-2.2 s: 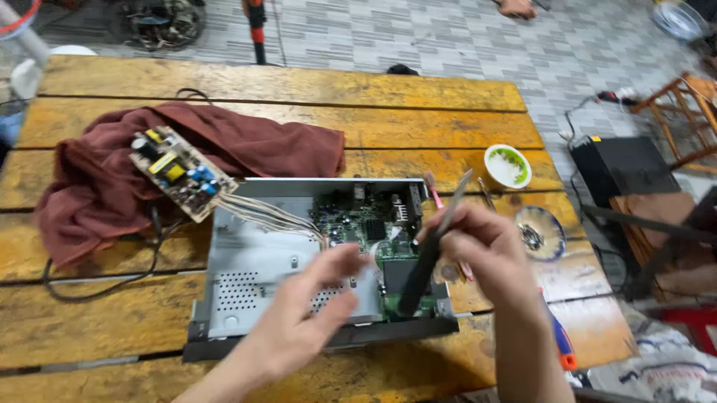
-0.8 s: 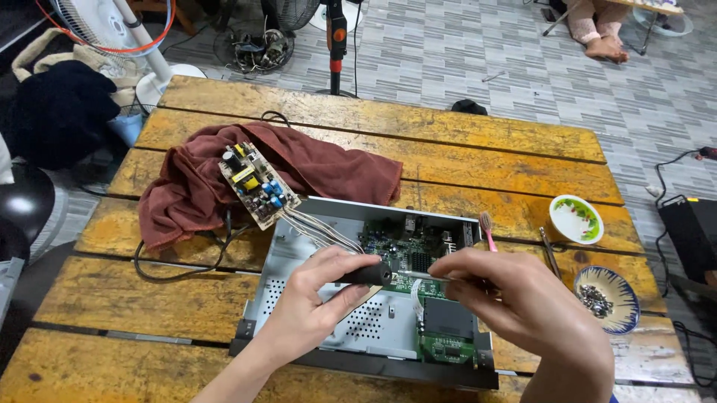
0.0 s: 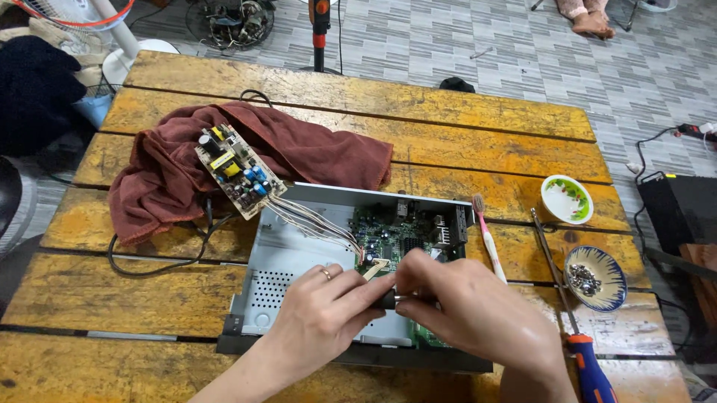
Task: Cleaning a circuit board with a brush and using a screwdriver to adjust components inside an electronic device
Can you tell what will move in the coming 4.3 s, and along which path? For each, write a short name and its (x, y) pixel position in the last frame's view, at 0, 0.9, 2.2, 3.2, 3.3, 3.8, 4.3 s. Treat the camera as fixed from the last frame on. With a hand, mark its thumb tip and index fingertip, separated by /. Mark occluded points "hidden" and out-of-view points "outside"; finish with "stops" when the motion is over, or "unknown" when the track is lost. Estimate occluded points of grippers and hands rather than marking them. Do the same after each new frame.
black-handled screwdriver: (389, 299) (384, 294) (382, 309) (380, 326) (380, 320) (340, 268) (517, 219)
left hand: (387, 305)/(393, 274) (378, 306)/(377, 274) (381, 322)/(387, 336) (364, 342)/(384, 368) (375, 342)/(383, 352) (338, 280)/(368, 243) (361, 306)/(355, 267)
right hand: (402, 310)/(410, 290) (427, 304)/(422, 291) (406, 290)/(397, 298) (401, 303)/(395, 312) (396, 305)/(391, 309) (358, 344)/(368, 280) (547, 210)/(538, 196)

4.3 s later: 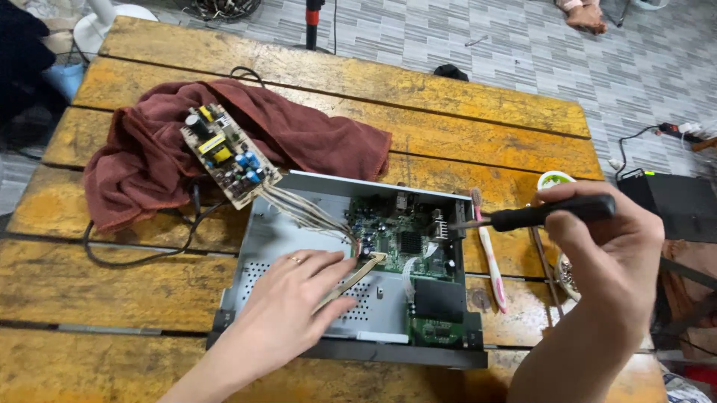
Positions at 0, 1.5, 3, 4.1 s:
black-handled screwdriver: (521, 218) (467, 250) (470, 250) (476, 255)
left hand: (356, 302)/(350, 262) (423, 371)/(415, 297) (408, 361)/(413, 300) (397, 342)/(416, 295)
right hand: (553, 210)/(545, 195) (475, 253)/(486, 245) (492, 254)/(487, 243) (499, 250)/(488, 248)

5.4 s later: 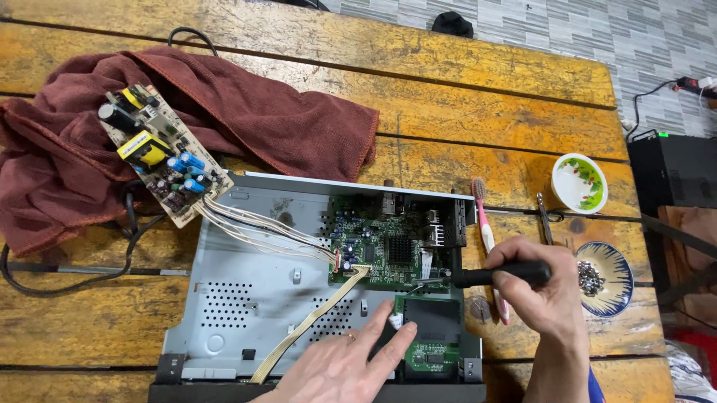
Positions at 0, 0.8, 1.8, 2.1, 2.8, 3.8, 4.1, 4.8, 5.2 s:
black-handled screwdriver: (476, 278) (502, 283) (543, 265) (536, 270) (534, 213) (514, 208) (524, 211) (482, 223) (452, 239)
left hand: (401, 392)/(412, 325) (380, 394)/(417, 358) (192, 278)/(197, 249) (201, 246)/(196, 212) (203, 234)/(204, 208) (202, 238)/(203, 221) (201, 239)/(201, 216) stops
right hand: (497, 276)/(487, 275) (516, 284)/(512, 284) (555, 270)/(557, 256) (546, 271)/(552, 263) (539, 181)/(557, 198) (516, 187)/(529, 197) (528, 187)/(539, 199) (470, 217)/(475, 214) (437, 245)/(448, 232)

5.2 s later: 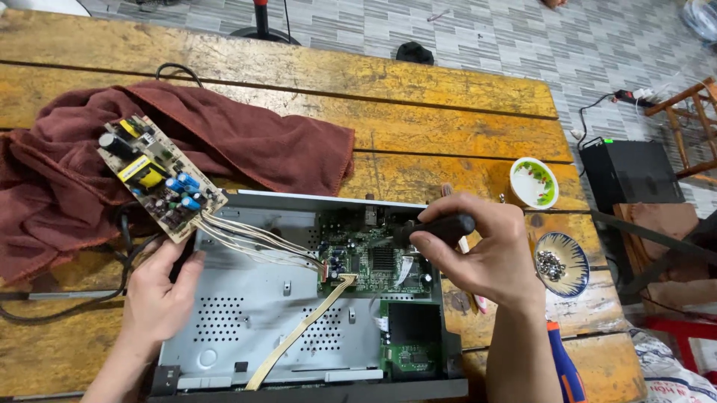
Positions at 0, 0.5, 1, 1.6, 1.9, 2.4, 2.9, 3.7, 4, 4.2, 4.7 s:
black-handled screwdriver: (426, 229) (437, 220) (428, 217) (437, 220) (421, 222) (419, 226) (417, 223) (399, 233) (416, 228) (420, 227) (433, 218)
right hand: (414, 236)/(422, 223) (439, 217)/(449, 204) (441, 225)/(439, 213) (437, 212)/(441, 210) (422, 216)/(437, 210) (415, 219)/(435, 222) (413, 218)/(431, 217) (388, 230)/(406, 228) (411, 222)/(432, 222) (414, 221)/(434, 222) (427, 211)/(442, 212)

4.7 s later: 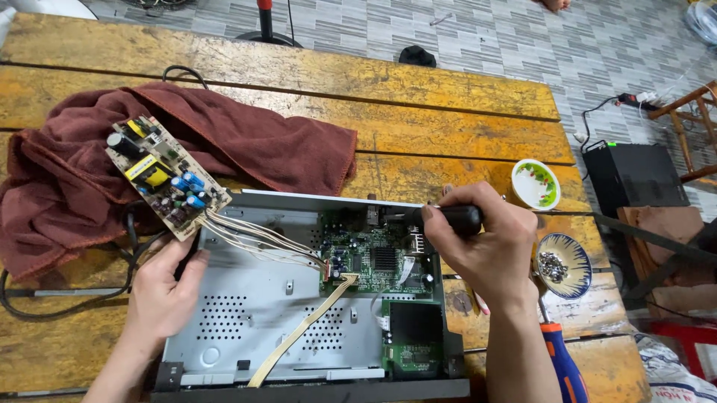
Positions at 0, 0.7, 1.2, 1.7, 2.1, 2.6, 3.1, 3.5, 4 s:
black-handled screwdriver: (435, 216) (426, 219) (415, 222) (400, 238) (398, 237) (391, 230) (378, 227) (371, 222) (362, 233)
left hand: (201, 257)/(203, 239) (201, 257)/(202, 250) (203, 256)/(205, 244) (203, 255)/(205, 243) (203, 256)/(205, 238) (204, 255)/(204, 250) (203, 255)/(204, 240) (203, 255)/(200, 258) (204, 256)/(199, 263)
right hand: (428, 209)/(443, 210) (424, 213)/(439, 210) (418, 216)/(431, 213) (394, 241)/(402, 234) (397, 241)/(402, 234) (393, 233)/(400, 223) (385, 229)/(387, 217) (371, 230)/(381, 211) (361, 243)/(367, 224)

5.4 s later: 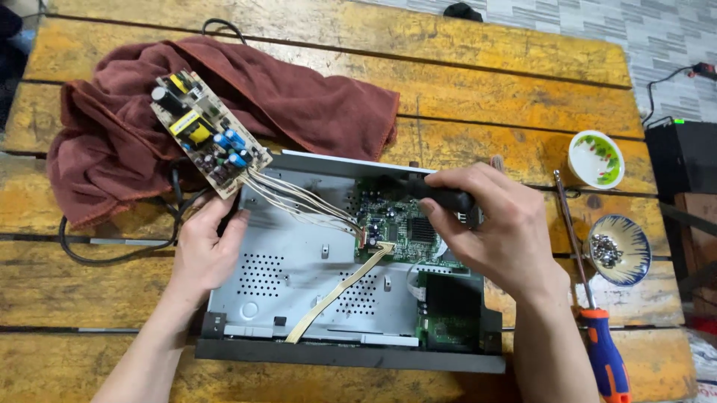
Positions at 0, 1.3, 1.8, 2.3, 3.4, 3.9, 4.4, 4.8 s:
black-handled screwdriver: (425, 189) (432, 222) (413, 221) (416, 212) (499, 211) (535, 197) (519, 184) (521, 199)
left hand: (242, 213)/(244, 195) (242, 213)/(238, 220) (241, 212)/(243, 207) (239, 213)/(239, 215) (239, 214)/(241, 201) (236, 216)/(236, 197) (237, 216)/(236, 201) (239, 214)/(238, 193)
right hand: (425, 199)/(429, 185) (423, 223)/(429, 212) (402, 222)/(409, 211) (410, 212)/(415, 204) (482, 188)/(502, 204) (544, 209)/(544, 192) (510, 186)/(522, 173) (517, 190)/(527, 185)

